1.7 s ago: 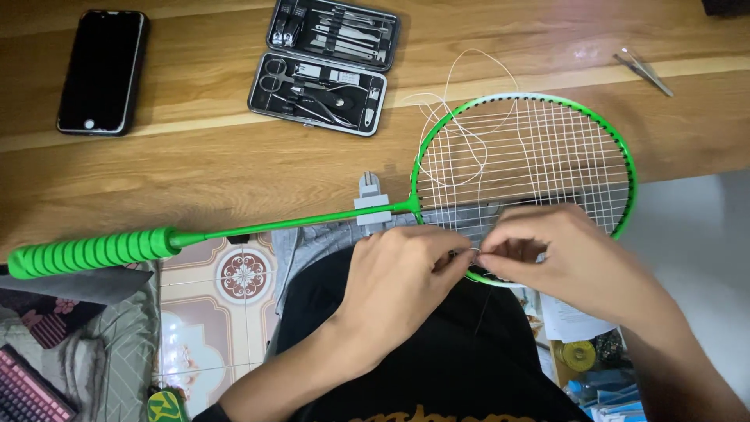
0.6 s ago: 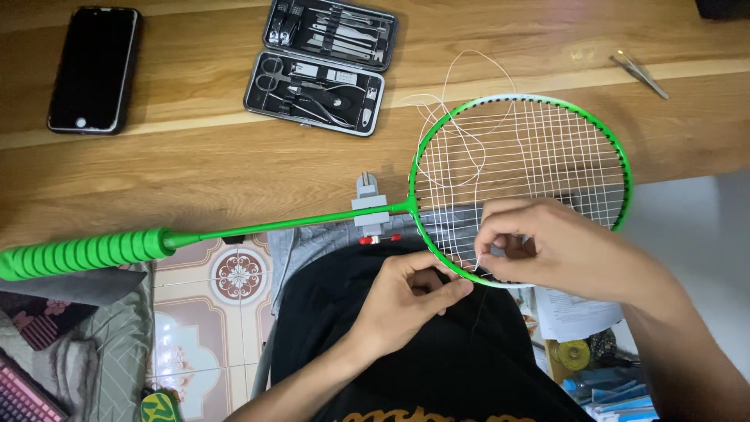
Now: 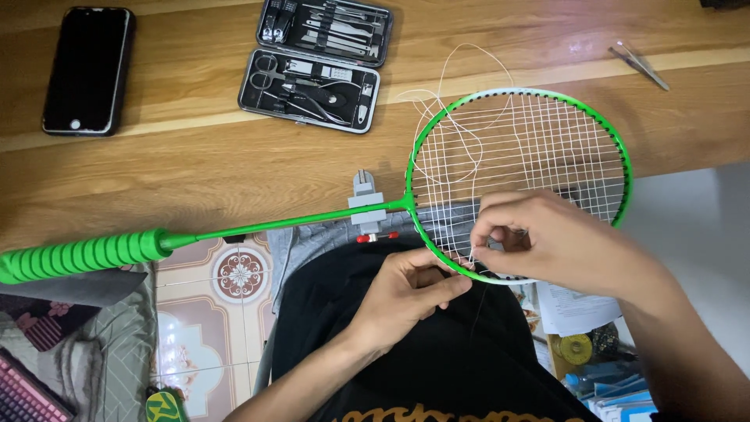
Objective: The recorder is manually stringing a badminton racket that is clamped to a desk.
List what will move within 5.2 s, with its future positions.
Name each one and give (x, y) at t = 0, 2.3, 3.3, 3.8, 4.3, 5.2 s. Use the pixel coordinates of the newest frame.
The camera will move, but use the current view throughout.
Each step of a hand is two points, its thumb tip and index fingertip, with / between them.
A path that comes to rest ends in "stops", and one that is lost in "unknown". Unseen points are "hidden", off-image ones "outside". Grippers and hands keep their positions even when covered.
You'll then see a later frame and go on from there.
white racket string: (462, 147) (427, 365) (380, 322) (414, 349) (417, 319) (425, 342)
left hand: (465, 287)/(471, 275) (36, 264)/(86, 283) (316, 364)/(324, 394) (342, 264)/(380, 284) (360, 297)/(375, 335) outside
right hand: (475, 267)/(472, 250) (498, 374)/(510, 362) unknown

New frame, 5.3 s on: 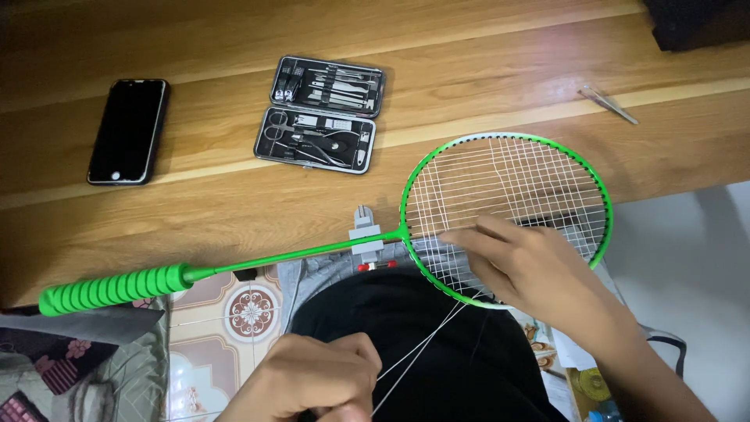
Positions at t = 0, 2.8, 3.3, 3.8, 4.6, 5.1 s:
white racket string: (417, 349) (405, 335) (407, 306) (416, 313) (442, 327) (450, 327)
left hand: outside/(328, 421) (352, 367)/(360, 376) (370, 360)/(381, 367) (336, 324)/(334, 308) (441, 351)/(441, 347) (453, 348)/(451, 343)

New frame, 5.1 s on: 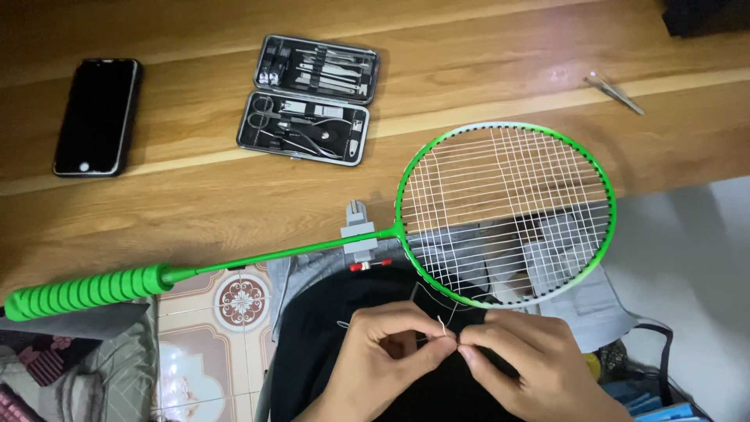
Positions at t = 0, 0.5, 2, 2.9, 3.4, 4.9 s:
white racket string: (445, 325) (454, 313) (456, 314) (459, 313) (462, 312) (465, 311)
left hand: (448, 347)/(447, 342) (441, 326)/(440, 317) (451, 328)/(451, 320) (453, 322)/(453, 315) (461, 323)/(461, 324) (462, 319)/(462, 319)
right hand: (465, 351)/(469, 334) (478, 327)/(487, 321) (472, 324)/(483, 323) (472, 328)/(479, 323) (468, 332)/(473, 325) (474, 324)/(480, 323)

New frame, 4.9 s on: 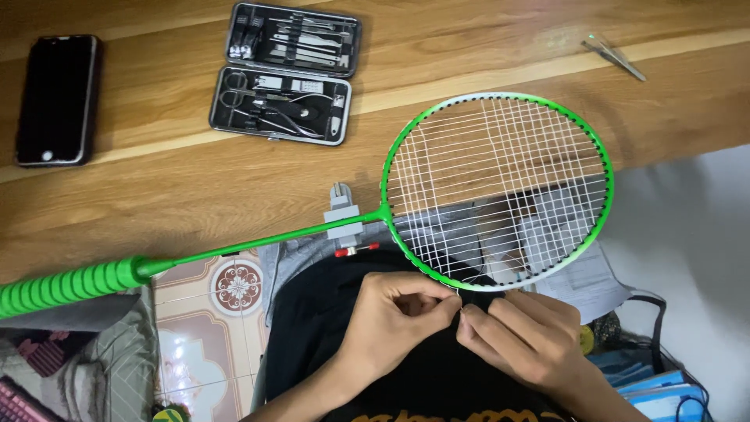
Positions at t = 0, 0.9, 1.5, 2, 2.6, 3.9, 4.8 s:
white racket string: (458, 295) (459, 298) (460, 297) (461, 296) (461, 297) (459, 300) (412, 285)
left hand: (455, 304)/(456, 303) (451, 297)/(455, 296) (453, 295)/(461, 295) (455, 292)/(463, 293) (453, 295)/(460, 299) (448, 295)/(456, 283) (437, 301)/(440, 288)
right hand: (468, 309)/(474, 309) (468, 307)/(473, 303) (468, 305)/(474, 301) (469, 306)/(475, 299) (467, 306)/(474, 299) (490, 279)/(492, 270) (475, 290)/(457, 268)

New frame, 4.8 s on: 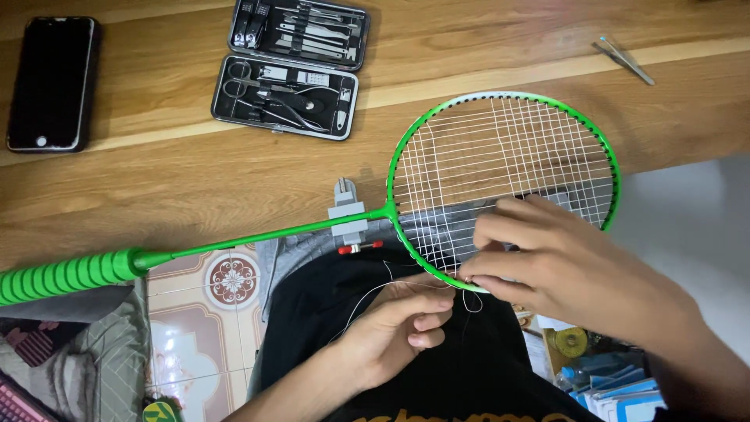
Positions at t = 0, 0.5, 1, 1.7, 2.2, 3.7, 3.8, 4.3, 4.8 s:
white racket string: (422, 286) (423, 286) (421, 285) (394, 285) (382, 286) (453, 116) (453, 113) (421, 194) (434, 179)
left hand: (447, 302)/(449, 289) (442, 307)/(456, 284) (452, 300)/(460, 285) (461, 297)/(462, 280) (463, 297)/(461, 282) outside outside (354, 124)/(359, 162) (377, 256)/(388, 260)
right hand: (487, 292)/(469, 270) (486, 293)/(480, 272) (484, 290)/(484, 270) (486, 287)/(477, 275) (478, 286)/(472, 279) (541, 85)/(542, 65) (514, 116)/(518, 93) (495, 242)/(482, 243) (502, 255)/(485, 249)

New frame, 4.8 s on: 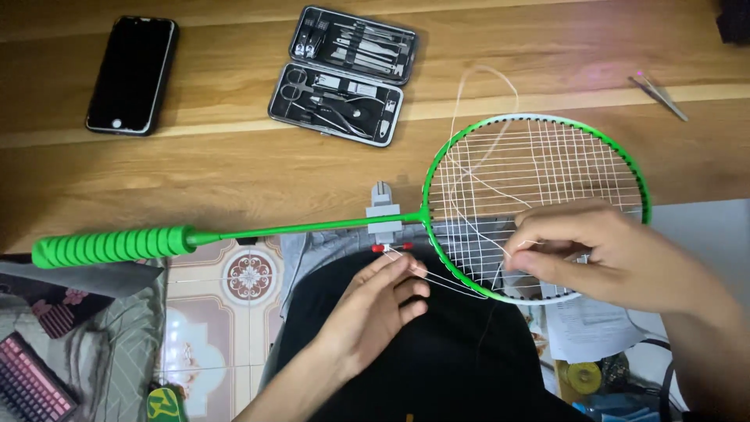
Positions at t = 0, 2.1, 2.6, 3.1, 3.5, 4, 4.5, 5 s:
white racket string: (463, 193) hidden hidden (338, 95) (311, 181) (387, 288) (474, 280) (484, 269)

